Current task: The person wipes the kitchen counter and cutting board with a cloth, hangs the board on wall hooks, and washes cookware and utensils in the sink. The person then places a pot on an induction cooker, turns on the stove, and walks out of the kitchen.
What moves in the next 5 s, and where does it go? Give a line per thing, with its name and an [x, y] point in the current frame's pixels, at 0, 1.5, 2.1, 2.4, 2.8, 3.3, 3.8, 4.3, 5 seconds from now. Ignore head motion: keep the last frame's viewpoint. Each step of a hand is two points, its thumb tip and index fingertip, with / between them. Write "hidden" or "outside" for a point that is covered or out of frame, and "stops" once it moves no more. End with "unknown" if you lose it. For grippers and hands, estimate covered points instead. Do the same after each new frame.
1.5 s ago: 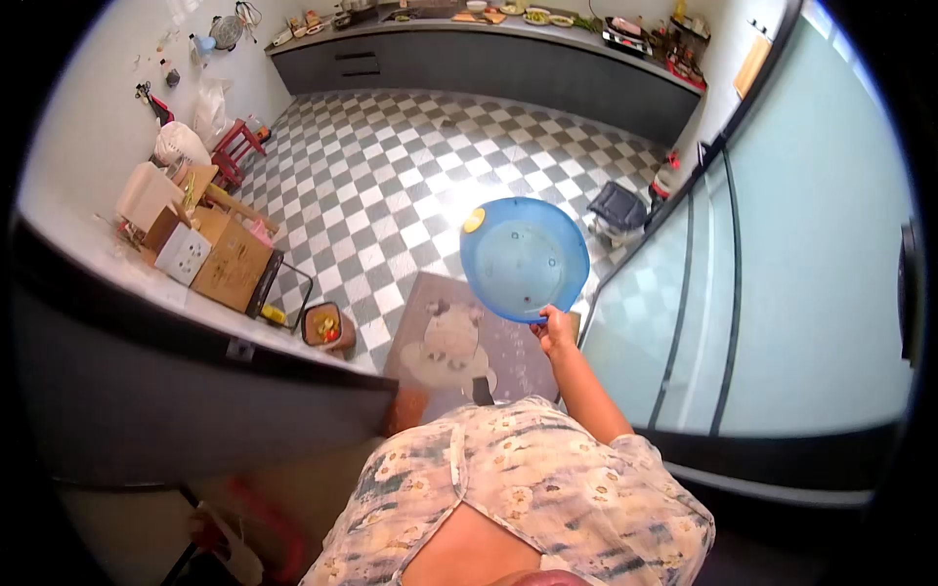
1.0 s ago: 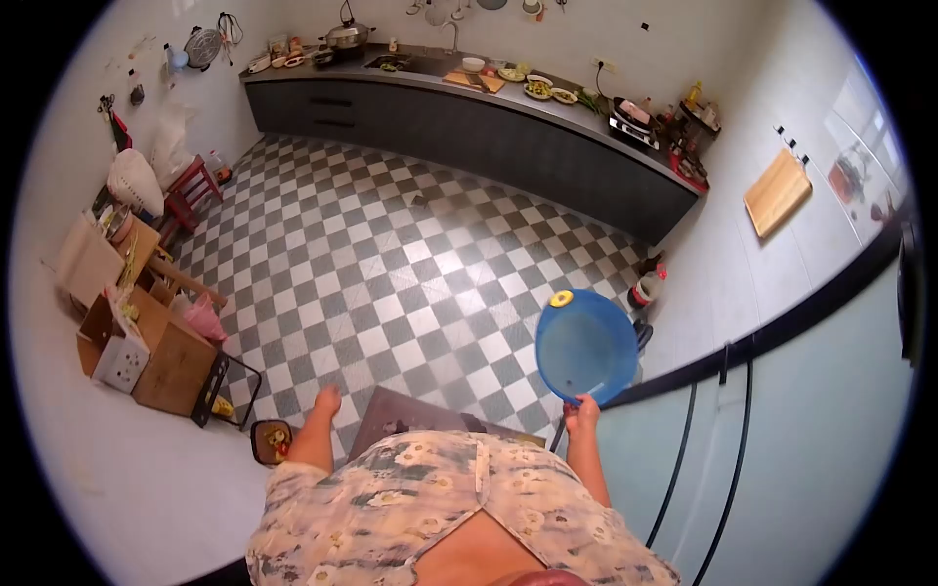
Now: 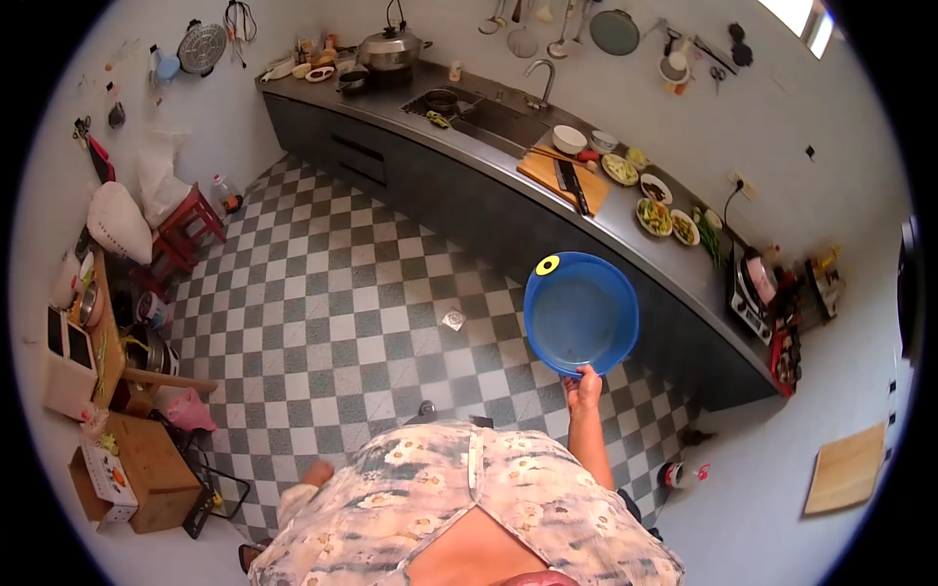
blue plastic basin: [580, 314] [483, 134] [462, 130] stops
green cleaning cloth: [437, 119] [437, 119] [437, 119] [437, 119] [436, 113] [413, 85] [337, 86] [356, 95] [412, 94]
saucepan with silver handle: [352, 82] [352, 82] [352, 82] [352, 82] [352, 82] [349, 84] [299, 91] [304, 91] [338, 89]
left hand: [335, 460]/[334, 461] [352, 167]/[351, 170] [339, 182]/[341, 186] [326, 141]/[326, 148] [337, 87]/[339, 93] [337, 89]/[339, 91] [288, 100]/[290, 101] [285, 99]/[289, 101] [312, 95]/[316, 98]
right hand: [579, 367]/[582, 361] [489, 147]/[490, 151] [468, 139]/[468, 143] [440, 109]/[443, 108] [439, 103]/[440, 104] [417, 70]/[419, 71] [337, 79]/[344, 73] [352, 88]/[355, 83] [408, 86]/[417, 81]

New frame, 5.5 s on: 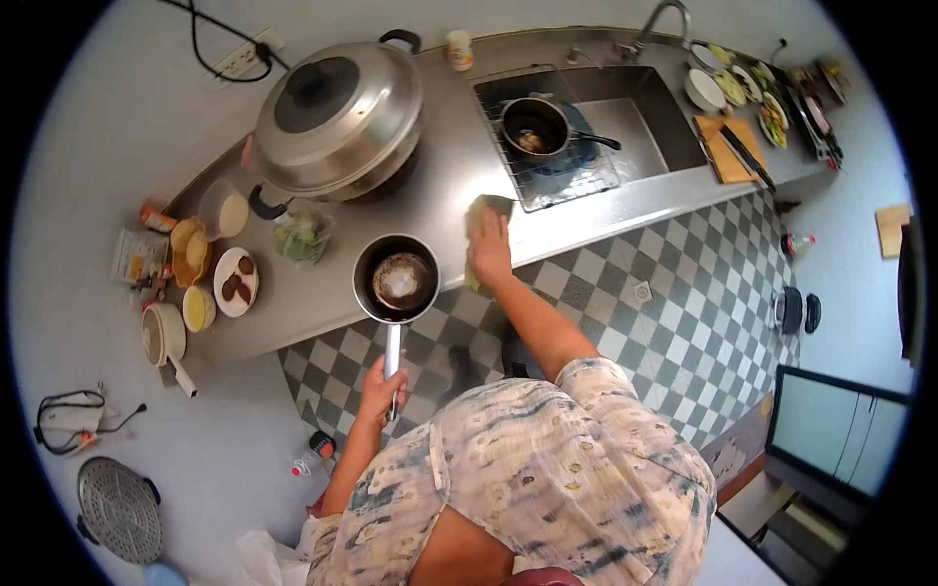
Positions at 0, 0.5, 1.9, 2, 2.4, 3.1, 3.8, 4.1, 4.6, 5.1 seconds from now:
green cleaning cloth: [487, 227] [576, 217] [706, 163] [736, 162] [772, 167] [762, 150] [729, 128] [785, 147] [798, 165] [759, 161]
saucepan with silver handle: [396, 278] [467, 205] [470, 165] stops
pair of wooden chopsticks: [706, 146] [706, 146] [706, 146] [706, 146] [705, 130] [685, 139] [733, 154] [747, 182] [729, 168] [733, 163]
left hand: [411, 369]/[409, 352] [504, 286]/[497, 274] [718, 150]/[714, 139] [738, 159]/[734, 152] [733, 151]/[733, 137] [728, 147]/[724, 146] [774, 159]/[776, 173] [784, 184]/[781, 192] [771, 175]/[763, 177] [784, 177]/[778, 176]
right hand: [478, 238]/[476, 212] [594, 242]/[585, 227] [732, 153]/[731, 142] [761, 147]/[759, 140] [782, 162]/[785, 156] [778, 142]/[770, 136] [747, 120]/[743, 119] [796, 140]/[797, 140] [802, 165]/[806, 161] [774, 163]/[771, 153]

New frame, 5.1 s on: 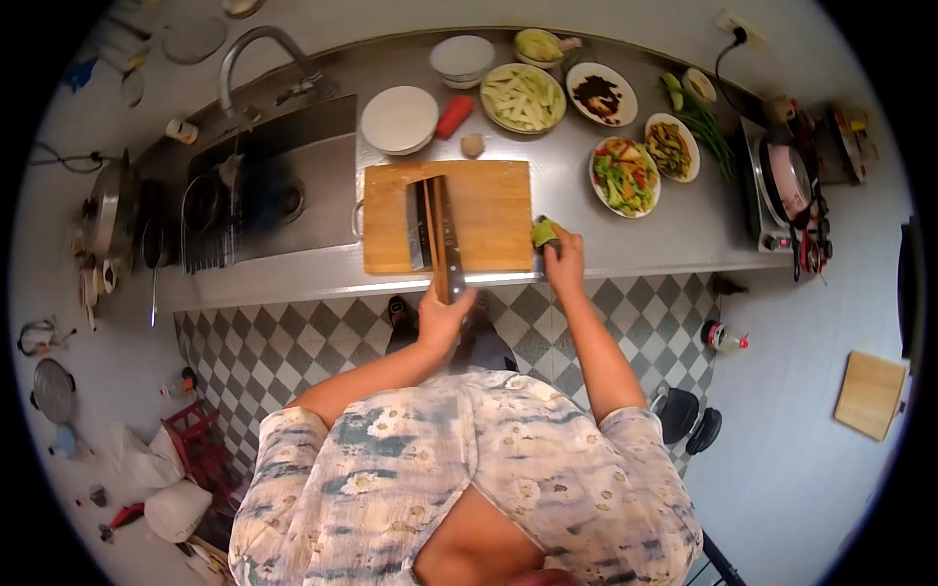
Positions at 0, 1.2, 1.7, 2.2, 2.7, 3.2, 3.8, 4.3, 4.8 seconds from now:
blue plastic basin: [249, 199] [249, 199] [250, 191] [260, 187] [285, 190] [310, 175] stops
green cleaning cloth: [544, 234] [440, 213] stops
cleaver with black handle: [435, 234] [247, 208] [184, 251] [185, 225] [181, 229] [186, 219] [162, 250] [198, 196] [244, 159]
pair of wooden chopsticks: [437, 237] [239, 214] [169, 271] [167, 250] [163, 253] [167, 240] [148, 277] [177, 213] [221, 170]
grey dish scrubber: [232, 168] [232, 168] [232, 168] [232, 168] [232, 168] [232, 168] [229, 166] [278, 106] [245, 155]
curved metal faucet: [256, 47] [256, 47] [256, 47] [256, 47] [256, 47] [256, 47] [256, 47] [265, 62] [253, 66]
left hand: [471, 292]/[460, 286] [240, 266]/[232, 248] [191, 297]/[188, 287] [182, 283]/[181, 270] [178, 281]/[178, 269] [177, 271]/[180, 258] [164, 297]/[164, 288] [177, 248]/[186, 232] [218, 208]/[228, 196]
right hand: [551, 246]/[557, 226] [308, 225]/[312, 223] [276, 207]/[283, 207] [282, 203]/[286, 201] [325, 200]/[330, 202] [310, 179]/[314, 169] [226, 172]/[227, 165] [268, 109]/[276, 96] [237, 161]/[236, 151]

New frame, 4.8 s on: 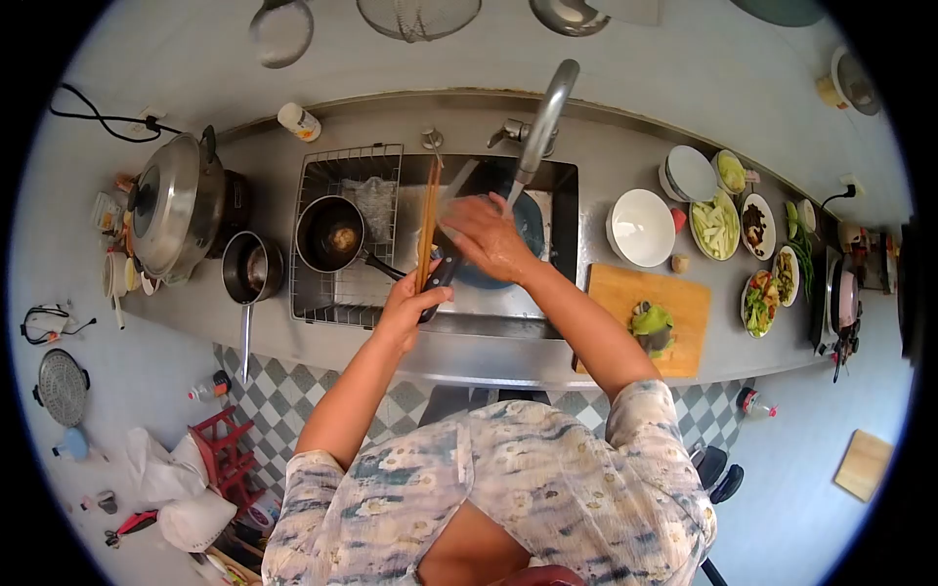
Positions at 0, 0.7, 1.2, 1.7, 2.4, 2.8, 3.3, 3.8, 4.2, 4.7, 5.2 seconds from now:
cleaver with black handle: [462, 217] [475, 242] [489, 242] [489, 245] [481, 230] [492, 254] [523, 235] [516, 236] [513, 238] [491, 269] [517, 252]
pair of wooden chopsticks: [428, 224] [446, 237] [449, 238] [458, 227] [494, 283] [492, 303] [525, 264] [523, 279] [520, 277] [458, 249] [490, 235]
grey dish scrubber: [466, 214] [538, 219] [513, 202] [549, 233] [583, 165] [597, 146] stops
left hand: [449, 293]/[442, 267] [463, 294]/[468, 279] [464, 301]/[477, 297] [481, 293]/[486, 289] [447, 314]/[444, 292] [427, 299]/[433, 284] [457, 262]/[464, 250] [456, 269]/[470, 253] [455, 269]/[467, 254] [468, 310]/[472, 314] [485, 280]/[501, 314]
right hand: [469, 226]/[464, 208] [547, 211]/[544, 209] [507, 207]/[507, 195] [546, 230]/[548, 218] [593, 161]/[601, 153] [523, 242]/[512, 217] [572, 232]/[574, 213] [512, 229]/[509, 222] [507, 222]/[504, 219] [524, 290]/[512, 266] [512, 296]/[513, 276]

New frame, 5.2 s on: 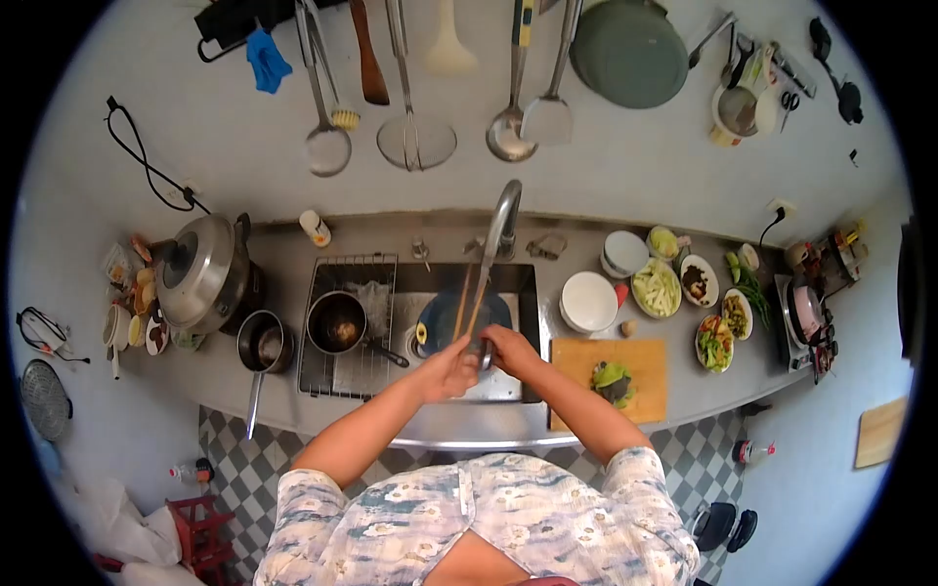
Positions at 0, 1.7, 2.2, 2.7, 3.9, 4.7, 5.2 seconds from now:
pair of wooden chopsticks: [466, 303] [458, 330] [453, 325] [448, 320] [484, 326] [468, 340] [453, 359]
left hand: [465, 336]/[478, 360] [466, 362]/[468, 369] unknown
right hand: [486, 353]/[486, 337] outside unknown

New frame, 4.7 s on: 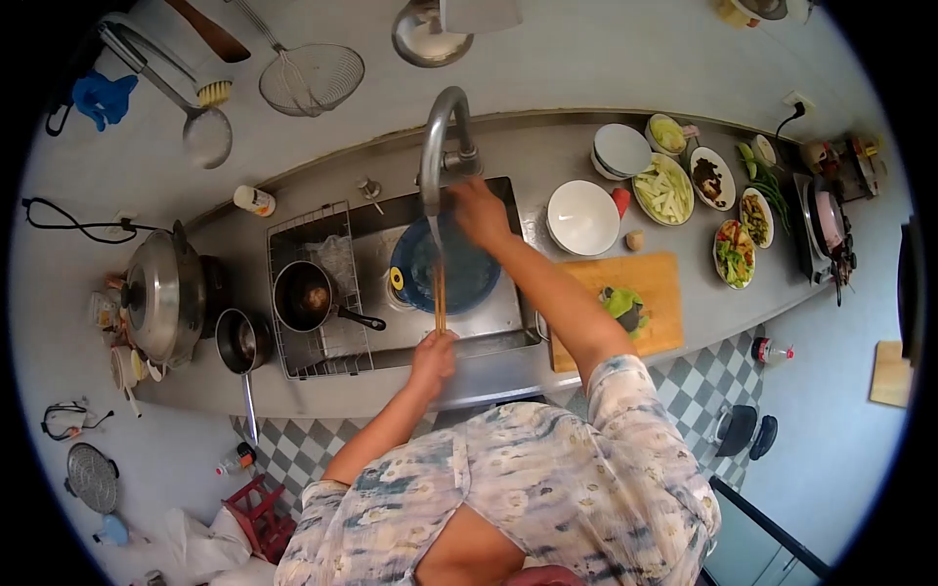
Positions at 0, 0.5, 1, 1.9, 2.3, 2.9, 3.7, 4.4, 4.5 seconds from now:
green cleaning cloth: [623, 309] [623, 309] [612, 304] [599, 217] [547, 160] [551, 249] [708, 283] [705, 278] [698, 279]
pair of wooden chopsticks: [440, 293] [425, 323] [497, 279] [486, 227] [481, 235] [530, 163] [523, 261] [525, 270] [528, 273]
curved metal faucet: [441, 135] [440, 131] [436, 114] stops
large white bowl: [582, 217] [582, 217] [582, 217] [534, 247] [528, 251] [568, 166] stops
piece of ginger: [633, 240] [633, 240] [633, 240] [633, 240] [633, 240] [633, 240] [637, 241] [694, 239] [694, 239]
left hand: [450, 334]/[455, 340] [439, 365]/[441, 370] [503, 324]/[503, 316] [514, 270]/[509, 260] [512, 281]/[507, 270] [555, 190]/[548, 190] [542, 297]/[536, 291] [541, 315]/[534, 313] [544, 318]/[537, 314]
right hand: [457, 209]/[453, 194] [445, 213]/[435, 201] [618, 317]/[632, 299] [612, 228]/[626, 214] [558, 176]/[560, 152] [574, 255]/[567, 237] [655, 261]/[666, 237] [696, 260]/[711, 247] [693, 278]/[706, 264]

